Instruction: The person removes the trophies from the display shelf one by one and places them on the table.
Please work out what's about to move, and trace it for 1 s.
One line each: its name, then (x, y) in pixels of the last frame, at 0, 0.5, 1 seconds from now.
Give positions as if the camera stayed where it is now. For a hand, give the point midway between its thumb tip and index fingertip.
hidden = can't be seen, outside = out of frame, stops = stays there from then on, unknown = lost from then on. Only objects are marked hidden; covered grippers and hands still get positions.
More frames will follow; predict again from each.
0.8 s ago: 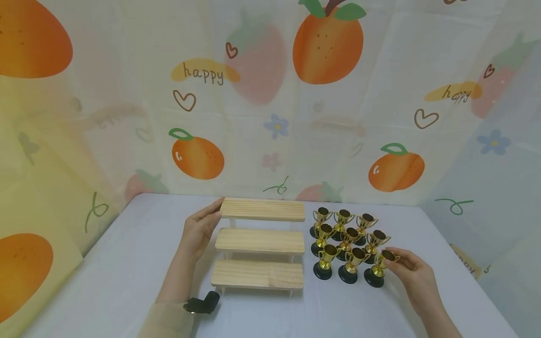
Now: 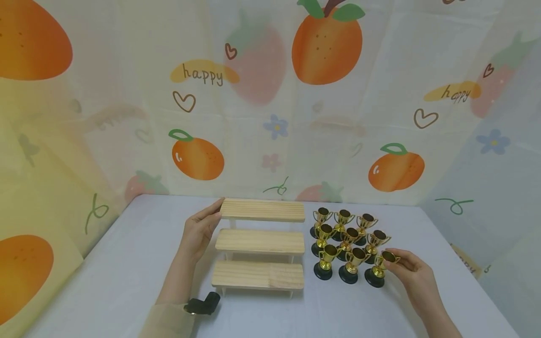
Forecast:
right hand: (376, 254) (376, 253) (385, 246)

